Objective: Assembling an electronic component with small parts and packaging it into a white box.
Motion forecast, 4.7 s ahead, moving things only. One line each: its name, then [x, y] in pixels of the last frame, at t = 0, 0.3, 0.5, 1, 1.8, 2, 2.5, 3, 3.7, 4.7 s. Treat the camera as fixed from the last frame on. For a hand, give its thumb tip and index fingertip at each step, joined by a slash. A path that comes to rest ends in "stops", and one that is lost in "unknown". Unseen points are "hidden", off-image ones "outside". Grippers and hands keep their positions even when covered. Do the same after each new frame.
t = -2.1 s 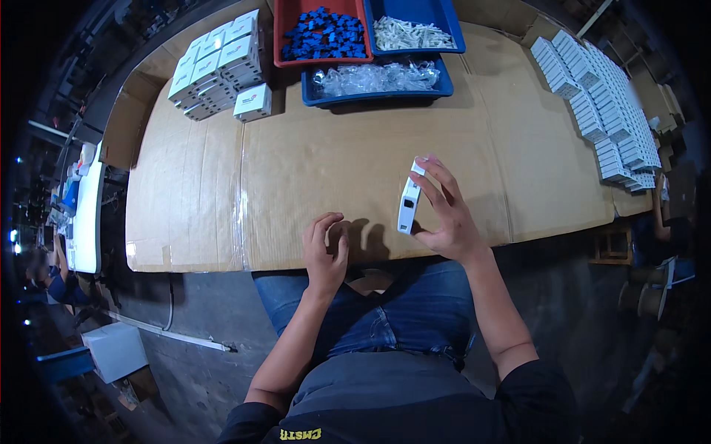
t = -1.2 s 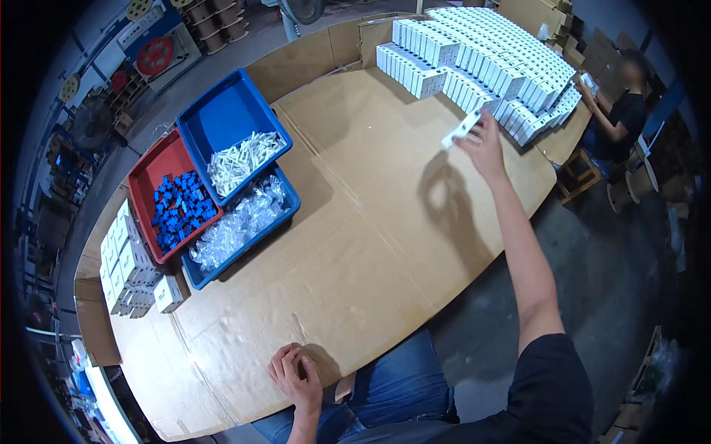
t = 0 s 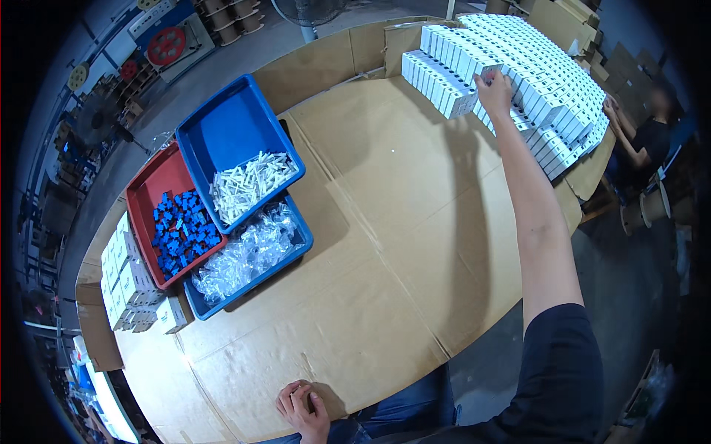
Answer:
small white plastic terminal box: hidden hidden hidden [106, 259] [106, 259] [106, 259] [124, 227] [126, 226] [58, 322] [291, 388]
left hand: [314, 397]/[307, 391] [318, 393]/[311, 387] [316, 393]/[308, 387] [307, 395]/[302, 388] [204, 407]/[194, 405] [205, 408]/[195, 406] [210, 411]/[200, 408] [211, 411]/[202, 408] [205, 408]/[198, 407] [225, 404]/[237, 391]
right hand: [473, 76]/[489, 77] [486, 92]/[496, 85] [464, 143]/[465, 133] [402, 342]/[402, 337] [142, 368]/[138, 354] [107, 289]/[104, 276] [110, 245]/[107, 227] [116, 251]/[117, 231] [65, 333]/[52, 328] [277, 383]/[256, 367]

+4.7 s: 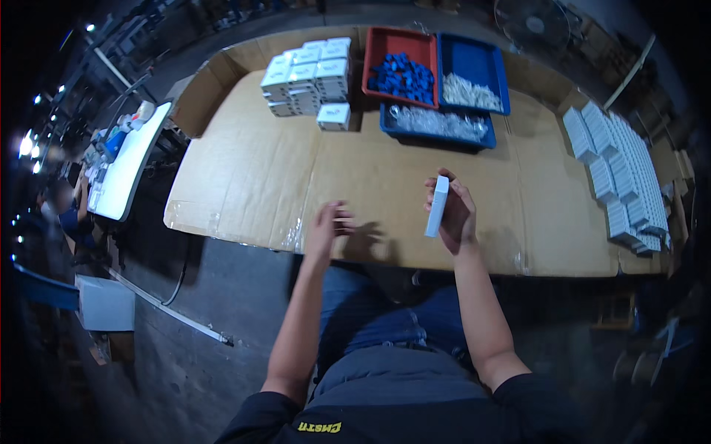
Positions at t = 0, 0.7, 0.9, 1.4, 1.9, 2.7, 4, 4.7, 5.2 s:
small white plastic terminal box: [438, 206] [413, 202] [413, 194] [408, 192] [408, 194] [406, 195] [400, 200] [399, 202] [407, 210]
left hand: [328, 202]/[342, 204] [411, 195]/[423, 206] [410, 191]/[425, 206] [405, 191]/[413, 198] [407, 190]/[413, 202] [405, 191]/[411, 203] [404, 203]/[395, 179] [403, 206]/[393, 181] [425, 231]/[398, 184]
right hand: [452, 184]/[437, 170] [414, 219]/[422, 187] [412, 211]/[421, 181] [408, 206]/[415, 179] [415, 207]/[413, 183] [413, 208]/[411, 186] [407, 219]/[406, 198] [408, 218]/[404, 200] [420, 211]/[411, 204]

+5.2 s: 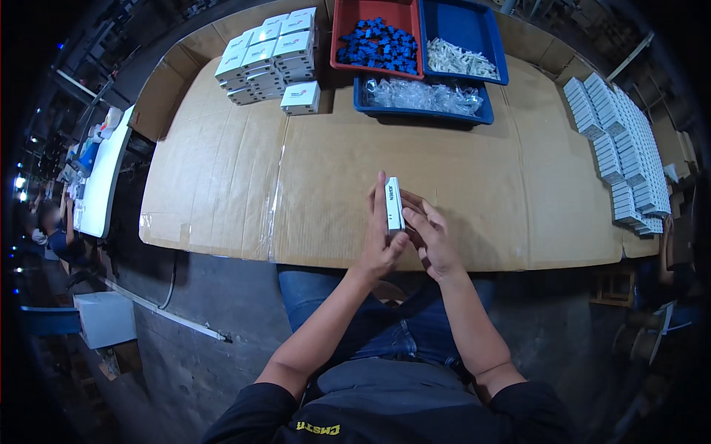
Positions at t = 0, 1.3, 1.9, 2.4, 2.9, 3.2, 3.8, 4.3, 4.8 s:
small white plastic terminal box: [394, 205] [384, 240] [376, 222] [407, 246] [411, 226] [384, 231] [379, 225] [378, 228] [373, 224]
left hand: [416, 233]/[381, 175] [379, 261]/[375, 209] [358, 235]/[356, 190] [394, 235]/[423, 242] [407, 239]/[412, 219] [379, 222]/[382, 209] [374, 220]/[396, 225] [370, 222]/[392, 233] [365, 221]/[379, 209]
right hand: [409, 207]/[399, 195] [396, 246]/[385, 221] [392, 260]/[392, 214] [394, 288]/[414, 218] [435, 260]/[413, 203] [422, 231]/[399, 205] [398, 243]/[395, 221] [396, 245]/[393, 223] [398, 242]/[387, 220]

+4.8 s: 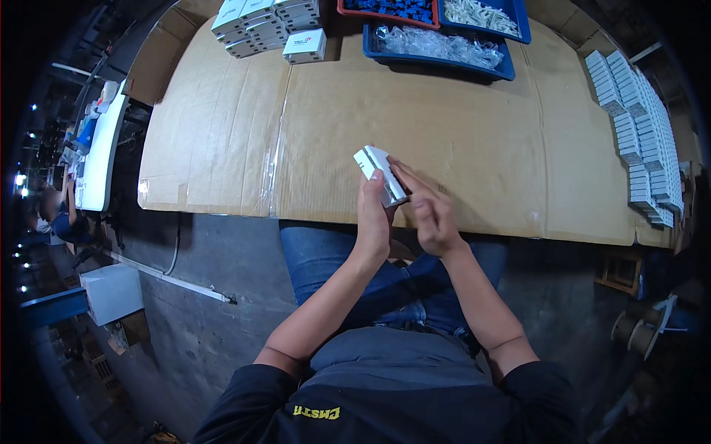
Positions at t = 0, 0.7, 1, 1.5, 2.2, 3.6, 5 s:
small white plastic terminal box: [381, 175] [405, 180] [394, 180] [388, 181] [389, 189] [392, 203] [416, 179]
left hand: [373, 172]/[389, 160] [408, 201]/[396, 150] [386, 175]/[390, 150] [381, 182]/[386, 155] [396, 212]/[373, 155] [387, 223]/[383, 169] [428, 202]/[417, 174]
right hand: [410, 195]/[397, 171] [413, 193]/[410, 170] [398, 210]/[407, 170] [397, 211]/[399, 178] [413, 191]/[397, 174] [403, 208]/[394, 185] [460, 189]/[419, 156]

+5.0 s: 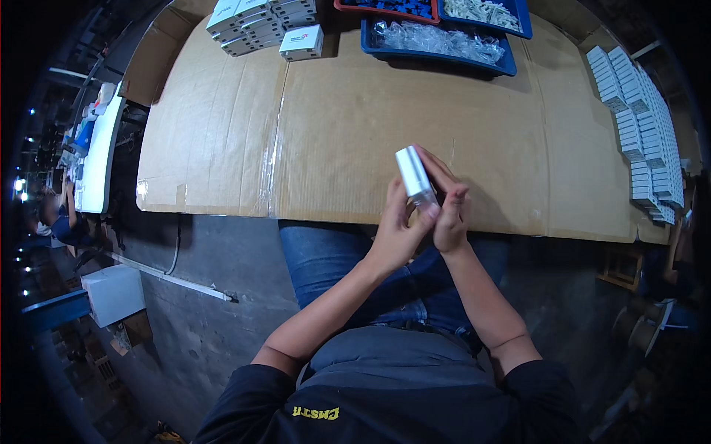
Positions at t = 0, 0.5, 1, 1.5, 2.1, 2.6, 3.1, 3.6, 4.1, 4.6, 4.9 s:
small white plastic terminal box: [416, 178] [387, 177] [389, 181] [382, 178] [399, 187] [384, 179] [387, 189] [386, 200] [424, 225] [407, 209] [401, 210]
left hand: [428, 201]/[416, 172] [377, 171]/[403, 172] [379, 174]/[404, 180] [371, 172]/[388, 162] [392, 182]/[380, 144] [382, 178]/[379, 145] [385, 202]/[383, 155] [388, 224]/[371, 154] [430, 260]/[419, 179] [421, 240]/[397, 168] [408, 232]/[394, 174]
right hand: [461, 189]/[418, 154] [402, 206]/[400, 169] [407, 200]/[402, 172] [408, 196]/[398, 170] [409, 198]/[411, 165] [395, 211]/[396, 176] [405, 218]/[401, 183] [429, 185]/[398, 173] [438, 191]/[403, 201] [410, 208]/[405, 189] [406, 218]/[401, 191]

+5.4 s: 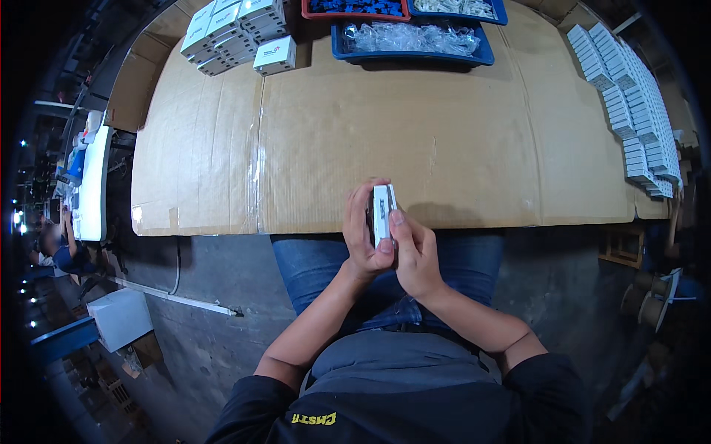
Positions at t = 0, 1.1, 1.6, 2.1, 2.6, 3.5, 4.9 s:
small white plastic terminal box: [383, 214] [388, 193] [372, 181] [382, 178] [383, 185] [373, 187] [378, 200]
left hand: [393, 240]/[367, 177] [368, 188]/[404, 187] [365, 184]/[365, 164] [386, 181]/[387, 166] [383, 187]/[394, 180] [369, 182]/[362, 153] [402, 231]/[364, 164]
right hand: [400, 212]/[378, 218] [388, 232]/[386, 167] [397, 211]/[390, 169] [400, 202]/[397, 173] [404, 203]/[397, 178] [382, 212]/[383, 179] [384, 198]/[378, 188]

